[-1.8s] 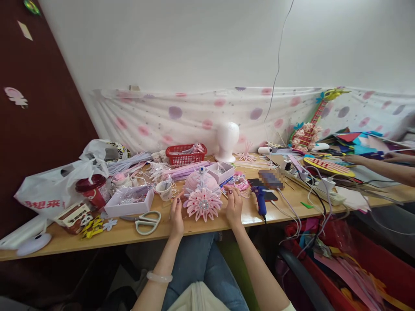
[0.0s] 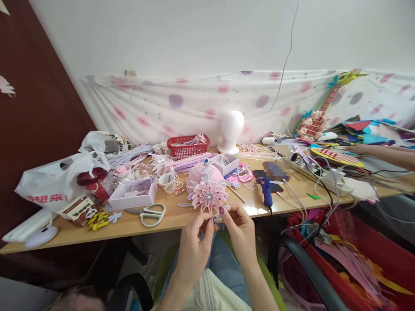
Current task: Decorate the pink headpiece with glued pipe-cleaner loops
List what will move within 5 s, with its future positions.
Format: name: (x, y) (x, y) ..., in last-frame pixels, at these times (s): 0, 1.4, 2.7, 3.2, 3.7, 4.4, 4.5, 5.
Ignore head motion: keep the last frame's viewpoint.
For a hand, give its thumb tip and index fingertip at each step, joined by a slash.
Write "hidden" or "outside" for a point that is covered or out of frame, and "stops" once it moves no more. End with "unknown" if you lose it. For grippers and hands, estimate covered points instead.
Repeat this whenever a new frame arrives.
pale blue pipe-cleaner loop: (217, 219) (223, 211) (208, 183) (210, 178) (212, 173) (213, 168) (214, 168) (222, 167)
left hand: (212, 220)/(218, 221) (218, 216)/(217, 210) (204, 190)/(209, 186) unknown
right hand: (220, 209)/(221, 213) (227, 205)/(217, 211) (213, 185)/(211, 191) unknown

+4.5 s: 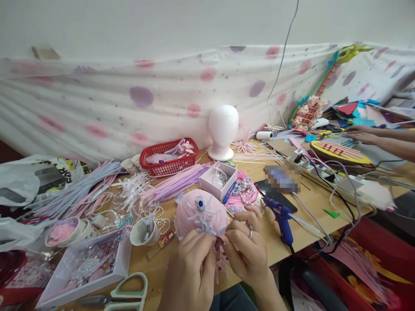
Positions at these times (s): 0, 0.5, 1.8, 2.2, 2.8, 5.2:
pale blue pipe-cleaner loop: (217, 238) (230, 235) (172, 229) (183, 231) (193, 230) (179, 241)
left hand: (208, 242)/(216, 262) (209, 237)/(213, 258) (155, 227)/(162, 226) (170, 229)/(176, 229) (181, 229)/(187, 232) (164, 249)/(162, 247)
right hand: (227, 231)/(228, 249) (253, 223)/(248, 240) (245, 215)/(235, 220) (251, 208)/(244, 216) (252, 213)/(243, 213) (274, 211)/(277, 218)

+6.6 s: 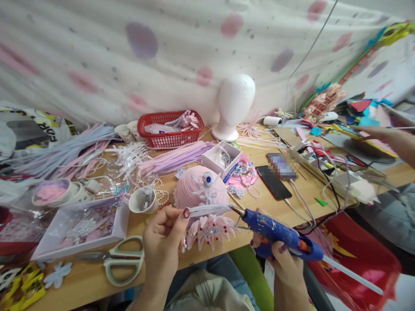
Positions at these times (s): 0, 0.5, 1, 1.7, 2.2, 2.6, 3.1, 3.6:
blue hot glue gun: (280, 236) (279, 237) (280, 237) (281, 238) (278, 238) (280, 237) (295, 210) (281, 197)
pale blue pipe-cleaner loop: (207, 210) (207, 210) (209, 212) (210, 217) (209, 213) (210, 216) (200, 215) (180, 205)
left hand: (187, 207)/(183, 223) (191, 206)/(183, 224) (189, 208)/(182, 225) (190, 212)/(184, 227) (191, 210)/(183, 227) (194, 212)/(184, 229) (186, 209)/(179, 224) (167, 203)/(161, 207)

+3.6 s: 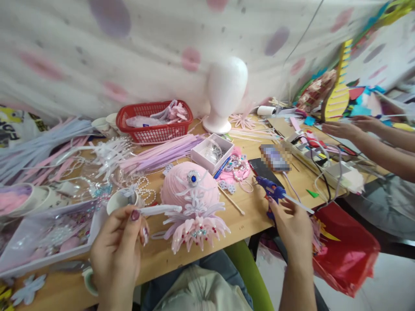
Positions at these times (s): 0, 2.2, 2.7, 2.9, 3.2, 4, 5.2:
pale blue pipe-cleaner loop: (160, 210) (181, 223) (183, 218) (182, 213) (182, 213) (182, 214) (174, 219)
left hand: (142, 210)/(138, 214) (170, 227)/(174, 222) (171, 221)/(177, 215) (171, 211)/(176, 204) (169, 208)/(174, 204) (168, 212)/(171, 208) (157, 208)/(162, 203)

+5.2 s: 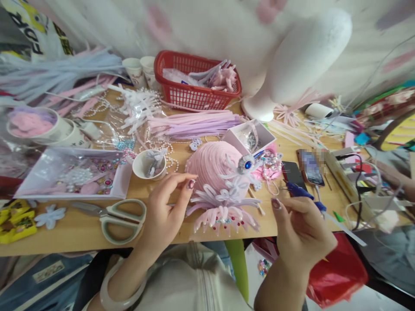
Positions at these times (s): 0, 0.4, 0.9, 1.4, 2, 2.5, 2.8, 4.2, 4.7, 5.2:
blue hot glue gun: (303, 195) (303, 195) (303, 195) (303, 195) (303, 195) (303, 195) (303, 195) hidden (343, 292) (348, 265)
pale blue pipe-cleaner loop: hidden hidden hidden (181, 212) (226, 307) (245, 292) (256, 284) (244, 215) (249, 222) (229, 209)
left hand: (190, 184)/(196, 180) (185, 194)/(205, 181) (188, 200)/(207, 178) (169, 212)/(174, 210) outside (245, 297)/(228, 286) (254, 293)/(243, 284) (240, 225)/(216, 225) (235, 229)/(215, 235) (217, 210)/(201, 213)
right hand: (272, 199)/(274, 203) (309, 206)/(289, 225) (309, 233)/(290, 248) (315, 276)/(291, 262) (245, 310)/outside (265, 297)/outside (276, 286)/(265, 301) unknown

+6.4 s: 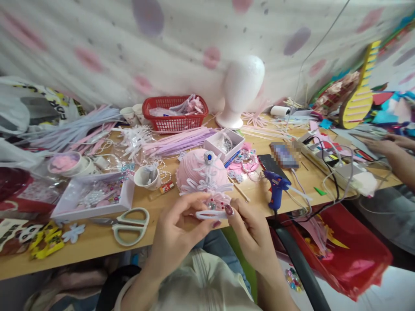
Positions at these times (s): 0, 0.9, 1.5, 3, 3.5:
pale blue pipe-cleaner loop: (211, 214) (217, 213) (211, 205) hidden hidden
left hand: (214, 216)/(211, 201) (202, 212)/(211, 205) (197, 191)/(199, 208) unknown
right hand: (227, 208)/(234, 228) (229, 209)/(233, 229) (224, 206)/(221, 222) (276, 197)/(288, 202) (271, 178)/(270, 188)

